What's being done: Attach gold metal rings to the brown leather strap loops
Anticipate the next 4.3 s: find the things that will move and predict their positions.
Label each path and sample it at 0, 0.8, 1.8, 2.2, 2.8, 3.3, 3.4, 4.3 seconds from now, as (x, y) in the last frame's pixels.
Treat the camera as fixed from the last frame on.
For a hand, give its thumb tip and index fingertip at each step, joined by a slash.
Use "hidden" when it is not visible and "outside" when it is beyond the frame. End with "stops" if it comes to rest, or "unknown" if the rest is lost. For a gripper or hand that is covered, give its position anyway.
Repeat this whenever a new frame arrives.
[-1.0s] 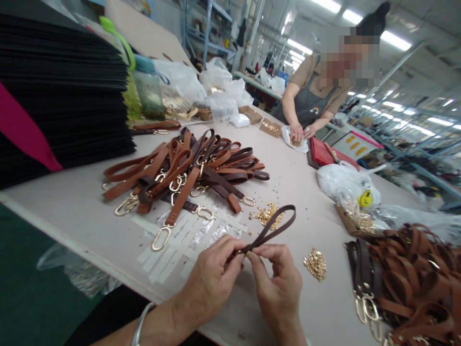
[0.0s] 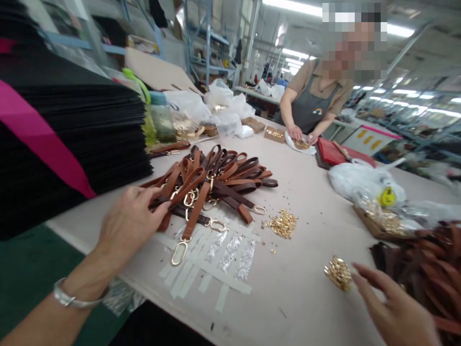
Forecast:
tan leather strap loop with gold clasp: (195, 211) (195, 211) (251, 229) (271, 235) (276, 247) (311, 256) (308, 256) (295, 253)
left hand: (165, 204)/(160, 196) (181, 220)/(190, 216) unknown

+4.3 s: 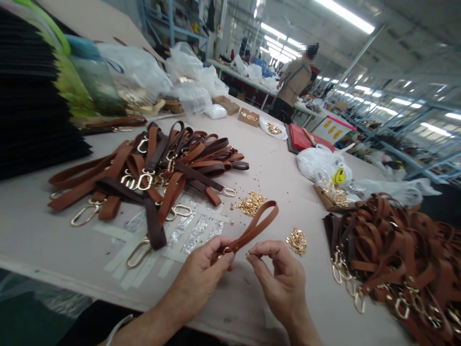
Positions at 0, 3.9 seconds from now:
tan leather strap loop with gold clasp: (252, 229) (335, 240)
left hand: (236, 254)/(241, 251) (148, 224)/(155, 215)

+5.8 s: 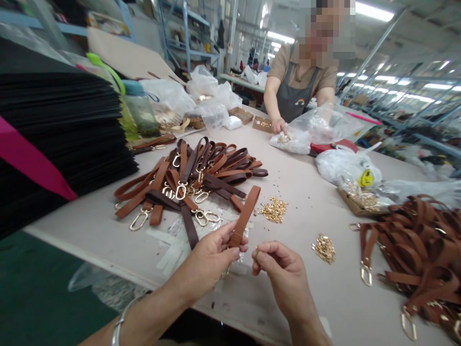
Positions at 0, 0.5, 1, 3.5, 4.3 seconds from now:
tan leather strap loop with gold clasp: (243, 219) (260, 222) (275, 234) hidden hidden
dark brown leather strap loop with gold clasp: (189, 226) (189, 226) (189, 226) (189, 226) (206, 273)
left hand: (243, 249)/(246, 227) (246, 255)/(257, 239) (254, 258)/(259, 247) (173, 216)/(191, 213) (178, 240)/(201, 234)
right hand: (257, 254)/(256, 256) (246, 255)/(244, 255) (259, 257)/(266, 254) unknown

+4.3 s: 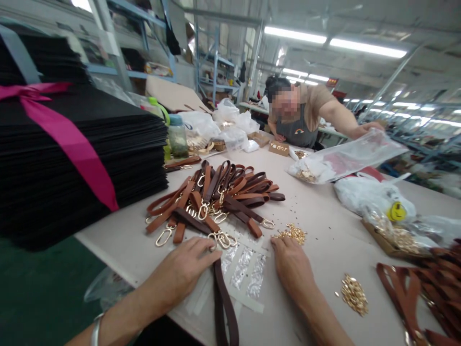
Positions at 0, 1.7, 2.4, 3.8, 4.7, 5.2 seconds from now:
dark brown leather strap loop with gold clasp: (224, 303) (266, 239) (290, 250) (286, 257) (300, 258) (345, 277)
left hand: (198, 261)/(219, 257) (255, 264)/(255, 248) (266, 275)/(268, 264) (279, 288)/(274, 279) (274, 290)/(284, 285) (251, 272)/(260, 267)
right hand: (277, 246)/(270, 242) (279, 265)/(276, 268) (272, 276)/(269, 276) (340, 293)/(332, 292) (288, 288)/(293, 293) (336, 308)/(346, 303)

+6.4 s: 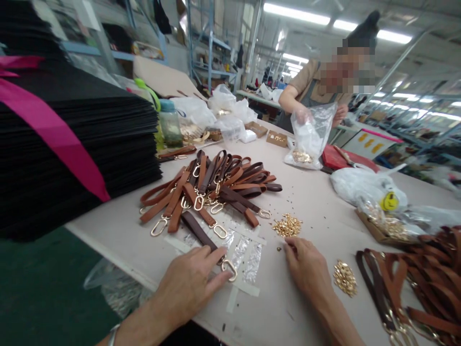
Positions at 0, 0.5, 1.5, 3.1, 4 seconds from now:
dark brown leather strap loop with gold clasp: (200, 234) (202, 240) (252, 241) hidden (258, 248)
left hand: (226, 269)/(225, 253) (217, 266)/(217, 251) (248, 286)/(260, 267) unknown
right hand: (287, 247)/(284, 243) (280, 266)/(277, 267) (249, 286)/(247, 284) (342, 272)/(329, 264) (342, 288)/(333, 275)

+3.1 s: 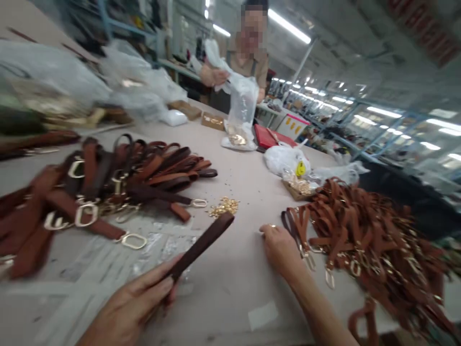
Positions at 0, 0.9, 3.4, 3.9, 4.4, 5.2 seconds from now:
dark brown leather strap loop with gold clasp: hidden (195, 243) (276, 232) (276, 230) (278, 226) (276, 234)
dark brown leather strap loop with gold clasp: (167, 196) (167, 196) (167, 196) (167, 196) (160, 199) (179, 235)
right hand: (267, 236)/(258, 233) (265, 249)/(259, 241) (303, 232)/(296, 229) (284, 247)/(285, 241) (277, 243)/(278, 231) (226, 241)/(212, 237)

